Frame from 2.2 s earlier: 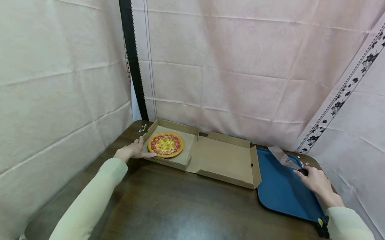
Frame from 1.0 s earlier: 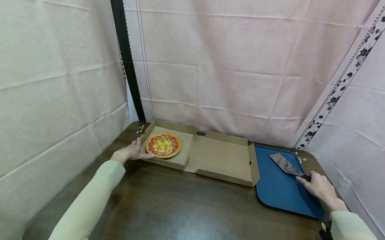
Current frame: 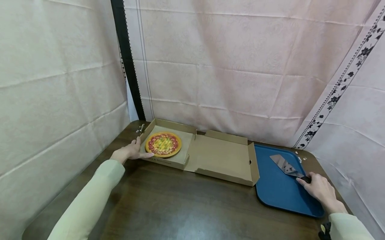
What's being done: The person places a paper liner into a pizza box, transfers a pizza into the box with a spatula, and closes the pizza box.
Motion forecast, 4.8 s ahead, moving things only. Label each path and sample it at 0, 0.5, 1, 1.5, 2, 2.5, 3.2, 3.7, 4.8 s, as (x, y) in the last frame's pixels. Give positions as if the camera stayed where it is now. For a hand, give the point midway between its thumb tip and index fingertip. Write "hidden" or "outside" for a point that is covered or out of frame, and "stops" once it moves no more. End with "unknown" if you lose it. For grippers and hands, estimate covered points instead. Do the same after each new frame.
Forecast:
metal spatula with black handle: (298, 175) (296, 175) (288, 171) (287, 175) stops
cardboard pizza box: (196, 153) (196, 153) (196, 153) (196, 153) (196, 150) (196, 148) (203, 150) (209, 154) (211, 155)
left hand: (144, 146) (144, 145) (144, 145) (144, 145) (144, 146) (151, 154) (164, 176) (177, 214) (166, 156)
right hand: (301, 178) (301, 180) (296, 170) (253, 164) (255, 149) (253, 125) (246, 112) (242, 108) (241, 109)

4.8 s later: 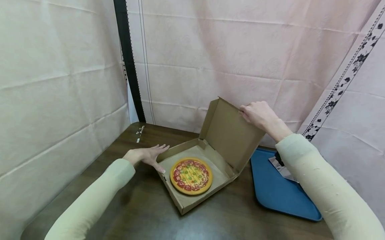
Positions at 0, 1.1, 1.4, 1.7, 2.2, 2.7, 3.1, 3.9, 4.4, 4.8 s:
left hand: (166, 158) (167, 161) (170, 162) (173, 165) (179, 167) (184, 169) (188, 171) unknown
right hand: (240, 112) (235, 104) (234, 103) (234, 103) (231, 103) (230, 104) (228, 104) (229, 106) stops

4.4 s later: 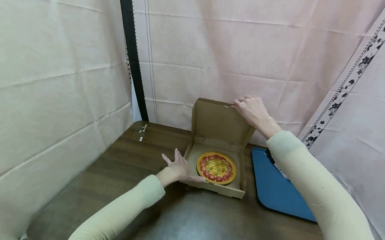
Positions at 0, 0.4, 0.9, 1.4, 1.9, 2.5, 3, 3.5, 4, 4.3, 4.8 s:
left hand: (193, 167) (190, 116) (194, 100) (198, 100) (201, 99) (201, 104) (200, 111) (200, 117) (200, 120) (201, 125) (200, 137)
right hand: (233, 106) (233, 108) (232, 110) (257, 99) (248, 109) (244, 115) (244, 117) (245, 124) (246, 126) (246, 132) (245, 145)

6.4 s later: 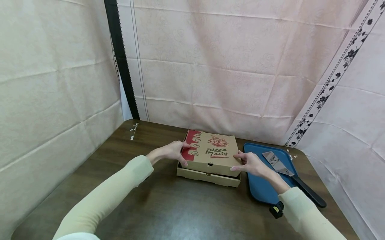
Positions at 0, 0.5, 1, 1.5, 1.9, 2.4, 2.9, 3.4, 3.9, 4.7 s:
left hand: (189, 155) (189, 157) (188, 158) (199, 137) (201, 138) unknown
right hand: (231, 162) (230, 164) (230, 165) (227, 143) (221, 142) (220, 148) stops

